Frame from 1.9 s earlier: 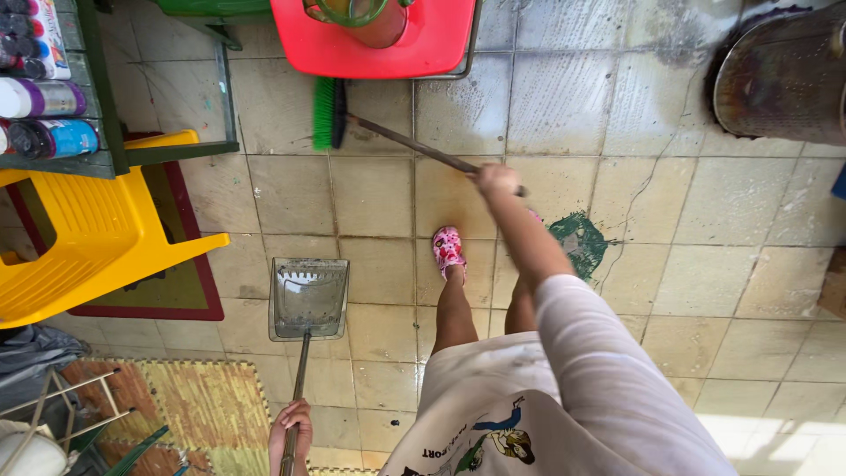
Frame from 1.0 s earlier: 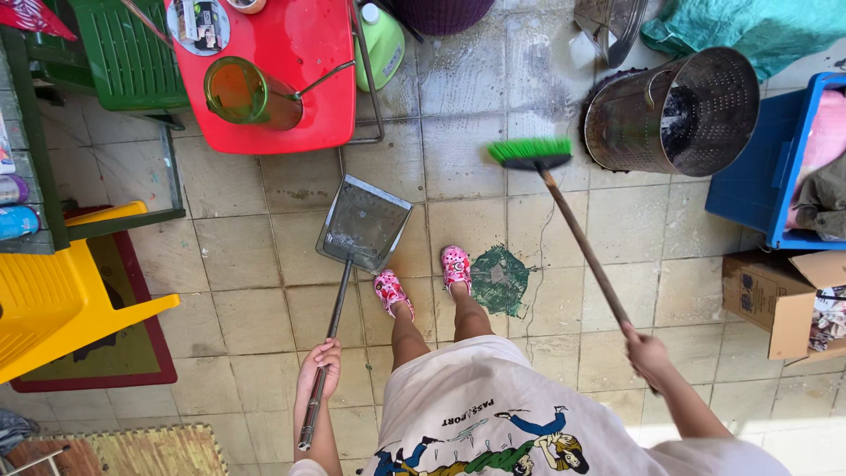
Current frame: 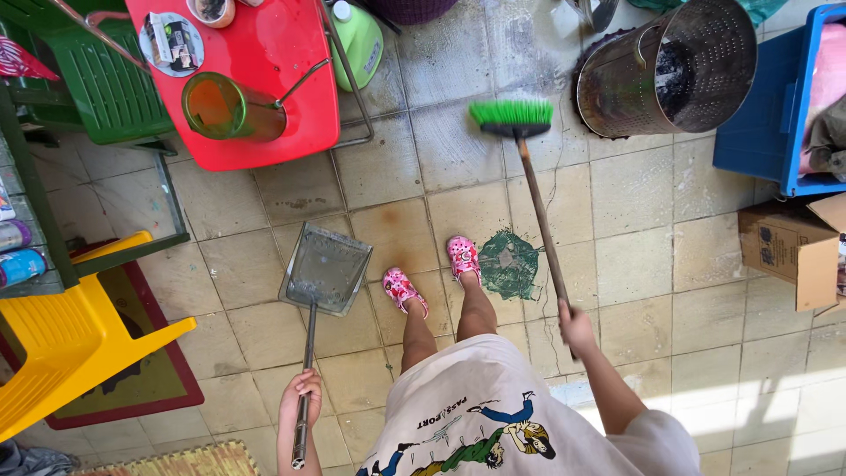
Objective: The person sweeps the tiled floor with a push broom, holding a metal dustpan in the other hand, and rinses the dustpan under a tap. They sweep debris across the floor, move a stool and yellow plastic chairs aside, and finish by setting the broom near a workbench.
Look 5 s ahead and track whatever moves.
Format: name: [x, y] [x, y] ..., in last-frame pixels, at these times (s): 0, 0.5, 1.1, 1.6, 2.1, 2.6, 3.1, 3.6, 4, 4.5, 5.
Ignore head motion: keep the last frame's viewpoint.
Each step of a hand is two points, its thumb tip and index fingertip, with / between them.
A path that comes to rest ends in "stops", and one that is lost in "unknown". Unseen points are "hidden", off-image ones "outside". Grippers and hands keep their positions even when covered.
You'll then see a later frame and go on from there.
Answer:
green-bristled broom: [534, 188] [526, 102] [475, 204] [614, 226] [728, 258] [450, 210] [289, 312] [224, 435] [204, 405] [183, 400] outside
long-handled metal dustpan: [324, 274] [358, 247] [363, 265] [349, 261] [391, 246] [328, 291] [265, 424] [232, 470] outside outside outside
left hand: [309, 364]/[307, 362] [327, 365]/[330, 357] [319, 367]/[318, 364] [313, 359]/[309, 356] [352, 327]/[348, 325] [336, 348]/[332, 355] [299, 419]/[296, 414] [254, 448]/[257, 438] outside outside outside
right hand: [556, 294]/[555, 315] [542, 186]/[550, 209] [565, 286]/[579, 288] [700, 284]/[730, 286] [770, 319]/[785, 334] [550, 255]/[559, 267] [321, 329]/[328, 324] [270, 414]/[271, 417] [204, 369]/[206, 368] [187, 386]/[184, 379] outside

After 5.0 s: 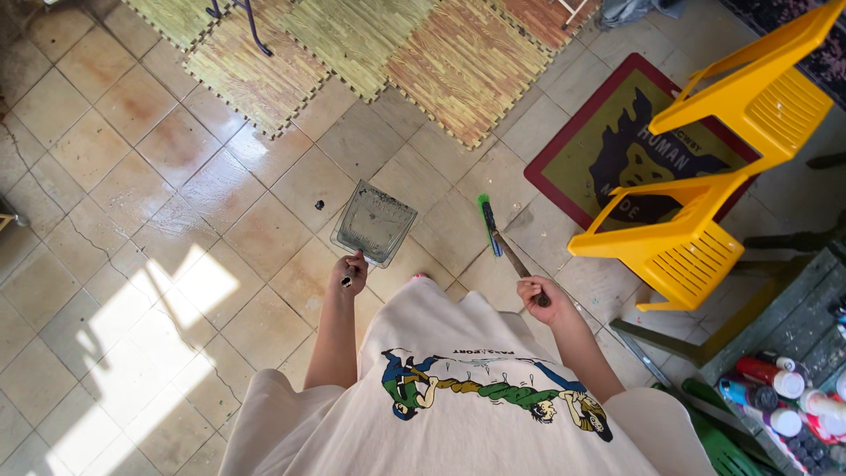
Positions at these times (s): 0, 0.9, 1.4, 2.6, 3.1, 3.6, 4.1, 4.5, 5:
green-bristled broom: [502, 245] [465, 140] [414, 100] [277, 18] [269, 15] [345, 32] [447, 160] [480, 266] [506, 345]
long-handled metal dustpan: [371, 226] [323, 142] [281, 120] outside outside outside [466, 72] [536, 215] [576, 301]
left hand: [360, 247]/[361, 243] [320, 187]/[320, 182] [282, 153]/[282, 149] outside outside outside [435, 126]/[441, 109] [518, 229]/[511, 218] [605, 327]/[590, 313]
right hand: [520, 272]/[527, 277] [478, 122]/[479, 130] [417, 66]/[409, 65] outside outside outside [436, 102]/[438, 109] [485, 247]/[484, 255] [530, 344]/[532, 349]

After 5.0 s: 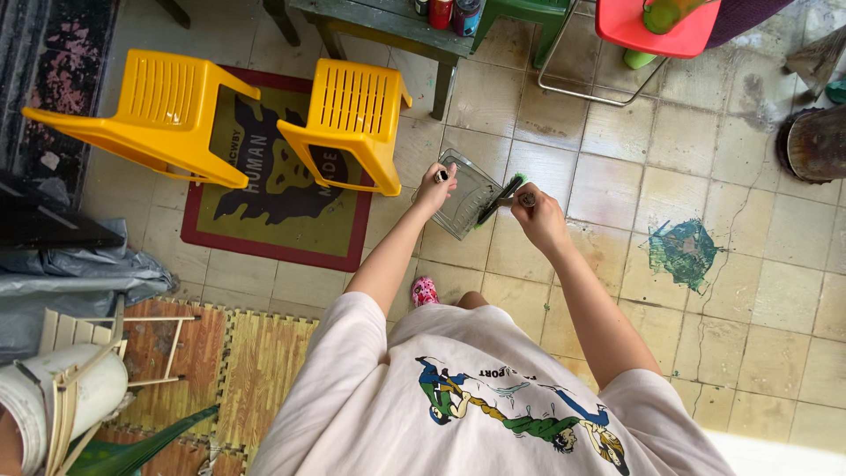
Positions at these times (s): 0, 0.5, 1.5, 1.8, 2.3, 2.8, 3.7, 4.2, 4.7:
green-bristled broom: [506, 200] [484, 193] [526, 152] [521, 138] [517, 99] [511, 82] stops
long-handled metal dustpan: [460, 193] [444, 161] [504, 99] [511, 98] [501, 103] stops
left hand: [462, 152]/[454, 167] [487, 104]/[472, 118] [570, 34]/[569, 29] [566, 0]/outside [534, 12]/outside outside [552, 147]/[559, 155] [499, 356]/[502, 366] [441, 420]/[439, 427]
right hand: [516, 205]/[519, 199] [515, 155]/[519, 152] [581, 50]/[584, 60] [575, 23]/[580, 32] outside outside [537, 258]/[539, 260] [408, 388]/[407, 405] [325, 436]/[320, 444]

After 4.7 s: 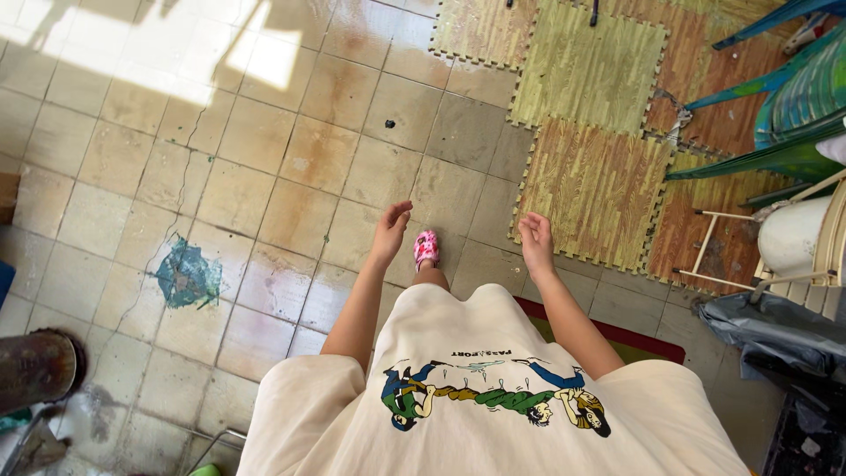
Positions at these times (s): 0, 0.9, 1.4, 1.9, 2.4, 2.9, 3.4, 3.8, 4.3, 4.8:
black folding stool with purple frame: hidden outside outside outside outside outside outside outside [402, 116] [483, 295]
left hand: [408, 210]/[411, 200] [500, 45]/[504, 42] outside outside outside outside outside outside [470, 127]/[481, 131] [540, 264]/[535, 265]
right hand: [519, 216]/[527, 205] [591, 106]/[587, 108] outside outside outside outside outside outside [415, 64]/[406, 86] [448, 255]/[449, 269]

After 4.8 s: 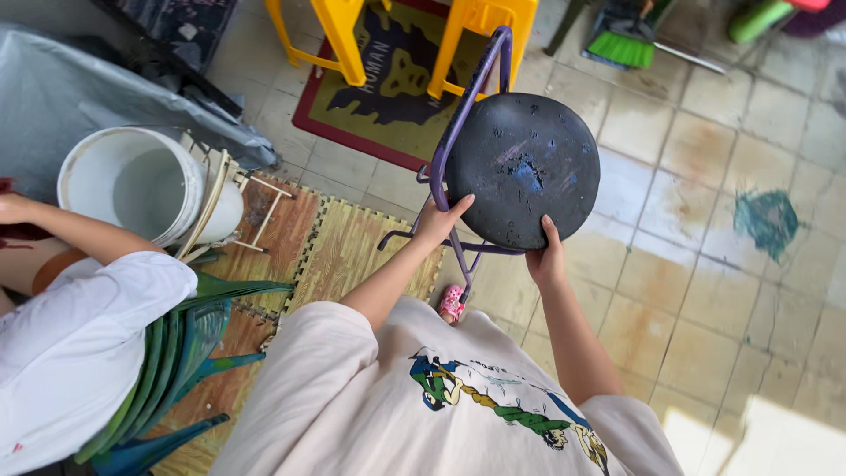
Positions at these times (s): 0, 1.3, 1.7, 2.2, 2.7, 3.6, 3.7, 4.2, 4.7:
black folding stool with purple frame: [521, 172] [335, 97] [335, 128] [253, 262] [186, 442] outside outside outside outside
left hand: [470, 196]/[465, 199] [310, 148]/[314, 152] [332, 194]/[337, 206] [285, 312]/[299, 322] outside/[241, 466] outside outside [353, 324]/[333, 340] [442, 164]/[440, 161]
right hand: [548, 214]/[538, 204] [385, 133]/[391, 132] [395, 146]/[392, 140] [317, 235]/[315, 228] [251, 396]/[247, 379] [290, 459]/[297, 429] [306, 441]/[306, 416] [479, 232]/[474, 236] [557, 176]/[549, 179]

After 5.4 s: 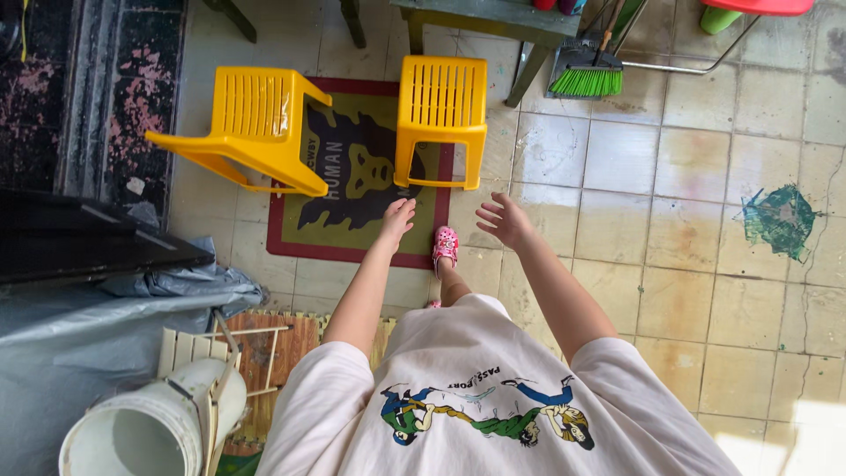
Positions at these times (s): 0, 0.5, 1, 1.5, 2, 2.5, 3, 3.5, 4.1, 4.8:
yellow plastic chair: [442, 112] [441, 124] [461, 132] [475, 122] stops
yellow plastic chair: [251, 130] [251, 130] [251, 130] [251, 130] [251, 130] [279, 148] [279, 114] [282, 120] [274, 124] [274, 124]
left hand: [417, 189]/[413, 188] [413, 131]/[401, 146] [434, 145]/[430, 147] [435, 137]/[435, 141] [220, 149]/[217, 177] [232, 158]/[223, 157] [221, 103]/[213, 111] [212, 93]/[216, 106] [281, 107]/[292, 113] outside/[371, 8]
right hand: [492, 190]/[486, 190] [469, 130]/[474, 146] [491, 150]/[485, 150] [518, 140]/[507, 142] [450, 145]/[454, 171] [257, 142]/[269, 161] [245, 104]/[264, 112] [281, 115]/[285, 118] [432, 163]/[436, 164] [471, 48]/[455, 56]

